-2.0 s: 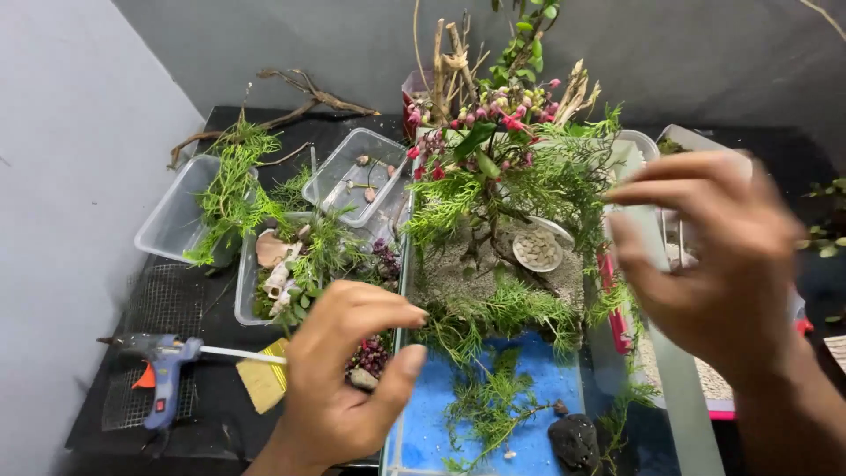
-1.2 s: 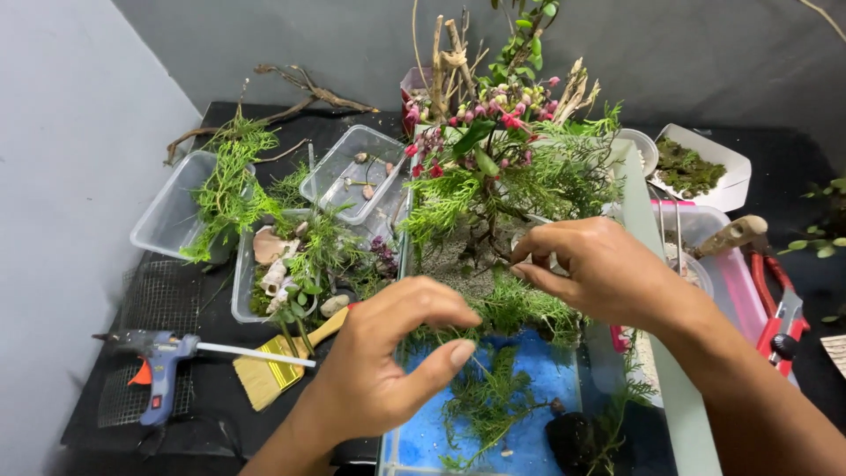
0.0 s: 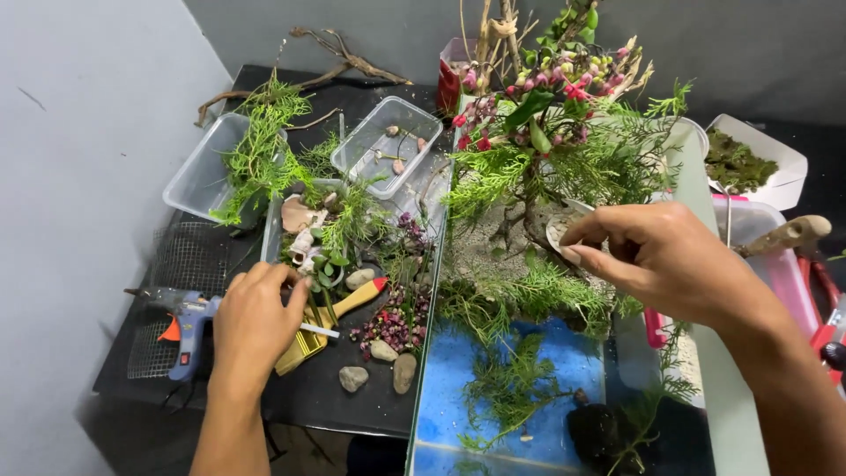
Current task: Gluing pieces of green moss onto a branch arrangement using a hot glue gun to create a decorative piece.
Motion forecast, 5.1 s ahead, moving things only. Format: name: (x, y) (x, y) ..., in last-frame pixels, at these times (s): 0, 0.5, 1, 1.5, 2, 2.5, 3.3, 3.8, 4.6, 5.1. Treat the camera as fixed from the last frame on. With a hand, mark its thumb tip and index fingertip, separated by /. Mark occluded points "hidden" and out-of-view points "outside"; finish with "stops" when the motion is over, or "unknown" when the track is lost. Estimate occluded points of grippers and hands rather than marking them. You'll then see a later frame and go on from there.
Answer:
tangle of mixed green foliage: (352, 222) (350, 217) (358, 201) (352, 195) (354, 214) (346, 212) stops
left hand: (308, 281)/(293, 286) (335, 252)/(325, 210) (372, 216)/(348, 190) (362, 179)/(348, 157) (361, 260)/(379, 245) (374, 250)/(367, 213) (395, 240)/(389, 254) (408, 223)/(413, 226) (421, 228)/(414, 233) (411, 221)/(418, 233)
right hand: (574, 263)/(565, 249) (571, 262)/(564, 248) (573, 269)/(563, 251) (572, 269)/(564, 254) (575, 278)/(566, 258) (573, 281)/(567, 262) (575, 281)/(570, 262) (576, 280)/(569, 261) (574, 273)/(567, 256) (575, 273)/(569, 257)

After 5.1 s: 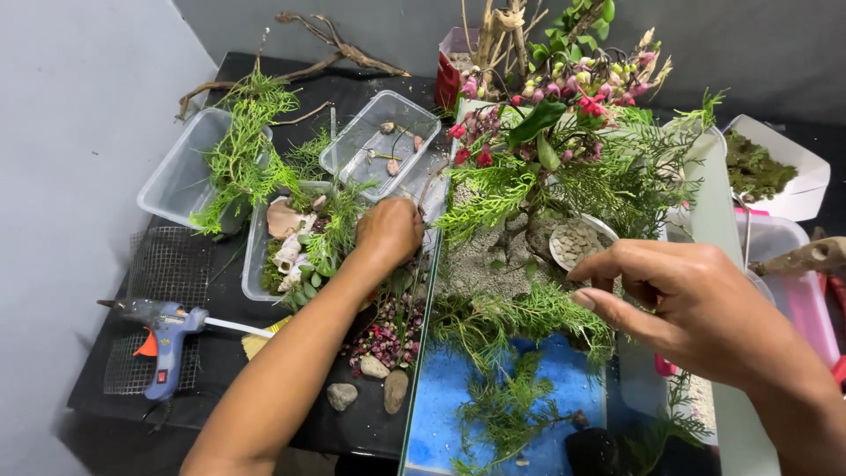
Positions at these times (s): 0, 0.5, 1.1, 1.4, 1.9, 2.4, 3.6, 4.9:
tiny green sprig: hidden (399, 211) (398, 214) (433, 245) (410, 242) (391, 221) (415, 200) hidden
left hand: (405, 227)/(412, 241) (405, 222)/(401, 220) (397, 219)/(388, 191) (436, 254)/(428, 200) (402, 219)/(415, 195) (385, 250)/(375, 186) (393, 210)/(401, 151) (209, 121)/(217, 107)
right hand: (582, 305)/(575, 286) (580, 302)/(573, 284) (557, 301)/(550, 278) (475, 260)/(462, 207) (465, 229)/(464, 232) (459, 213)/(459, 213) (564, 197)/(563, 186) (618, 253)/(618, 244)

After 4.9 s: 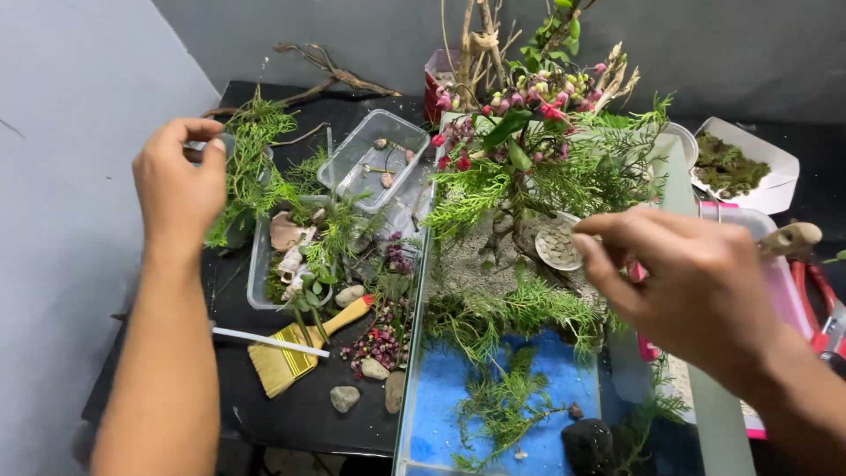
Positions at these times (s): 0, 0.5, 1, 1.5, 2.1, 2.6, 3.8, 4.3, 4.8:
large green cypress branch: (251, 165) (263, 164) (261, 176) (272, 166) (230, 141) (232, 167) stops
bunch of feathery green sprigs: (307, 172) (307, 172) (307, 172) (307, 172) (312, 169) hidden (373, 117) (516, 250) (509, 296)
left hand: (215, 144)/(222, 131) (259, 176)/(241, 154) (197, 119)/(193, 107) (306, 157)/(265, 116) (304, 145)/(304, 150) (300, 165)/(301, 165) (380, 127)/(364, 111) (515, 245)/(501, 225) (557, 338)/(555, 267)
right hand: (582, 243)/(583, 235) (568, 249)/(569, 242) (568, 255)/(568, 249) (566, 258)/(568, 254) (566, 265)/(566, 258) (564, 265)/(565, 259) (564, 273)/(551, 230) (571, 343)/(554, 344) (565, 341)/(550, 329)

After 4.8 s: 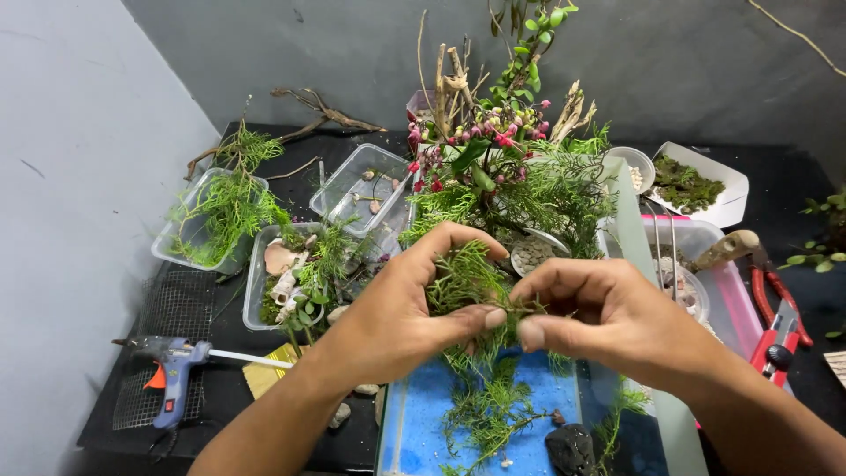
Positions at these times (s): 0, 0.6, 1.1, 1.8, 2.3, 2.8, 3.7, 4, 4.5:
bunch of feathery green sprigs: (468, 288) (431, 272) (382, 257) (395, 255) (402, 258) (414, 257) (449, 266) (448, 269) (451, 262)
left hand: (505, 318)/(503, 262) (477, 298)/(473, 239) (429, 268)/(417, 219) (440, 266)/(431, 226) (445, 271)/(438, 226) (446, 267)/(443, 224) (485, 282)/(477, 226) stops
right hand: (519, 328)/(509, 320) (521, 337)/(521, 333) (751, 169)/(727, 185) outside outside outside/(819, 135) (505, 284)/(499, 271) (504, 282)/(504, 276) (511, 279)/(519, 279)

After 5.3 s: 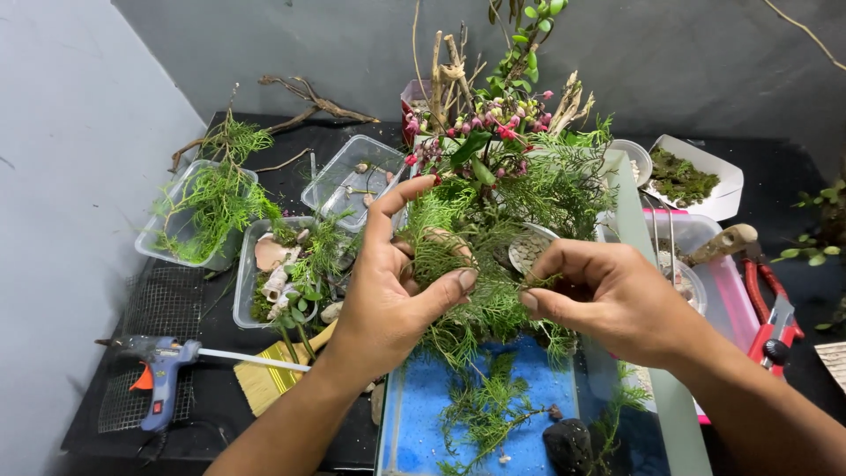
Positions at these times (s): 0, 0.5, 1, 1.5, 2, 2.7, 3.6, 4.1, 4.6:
bunch of feathery green sprigs: (449, 268) (453, 251) (451, 247) (422, 260) (210, 144) (299, 157) (378, 161) (360, 169) (483, 242)
left hand: (473, 274)/(435, 187) (411, 239)/(429, 185) (493, 291)/(477, 221) (460, 287)/(442, 241) (256, 152)/(214, 120) (324, 171)/(308, 141) (384, 188)/(378, 159) (383, 201)/(397, 148) (465, 263)/(515, 196)
right hand: (522, 301)/(535, 306) (565, 283)/(569, 281) (546, 288)/(547, 283) (543, 254)/(531, 256) (546, 274)/(526, 269) (550, 275)/(532, 267) (555, 277)/(538, 272) (545, 269)/(522, 264) (521, 267)/(498, 253)

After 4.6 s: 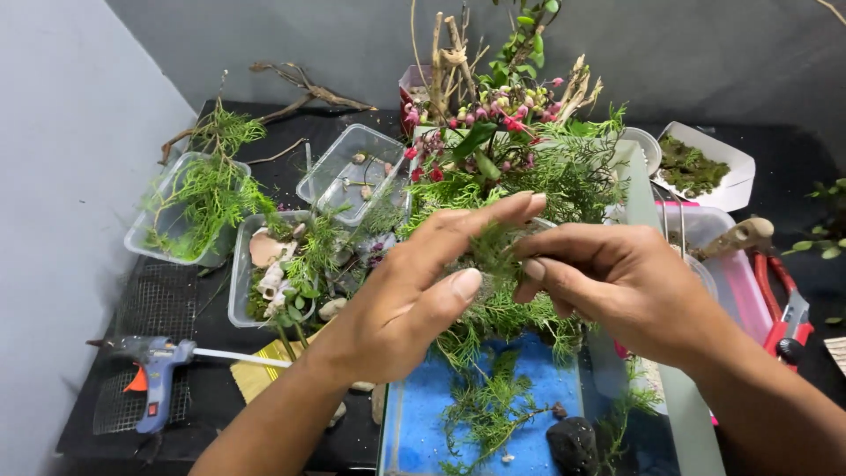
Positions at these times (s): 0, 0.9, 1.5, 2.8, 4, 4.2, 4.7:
bunch of feathery green sprigs: (492, 247) (481, 244) (496, 250) (484, 252) (480, 259) (491, 265) (528, 285)
left hand: (475, 278)/(529, 200) (512, 294)/(499, 178) (518, 302)/(520, 185) (513, 308)/(499, 186) (499, 292)/(516, 210) (507, 306)/(522, 208) (509, 330)/(529, 212)
right hand: (531, 272)/(505, 256) (557, 265)/(524, 250) (527, 290)/(519, 288) unknown

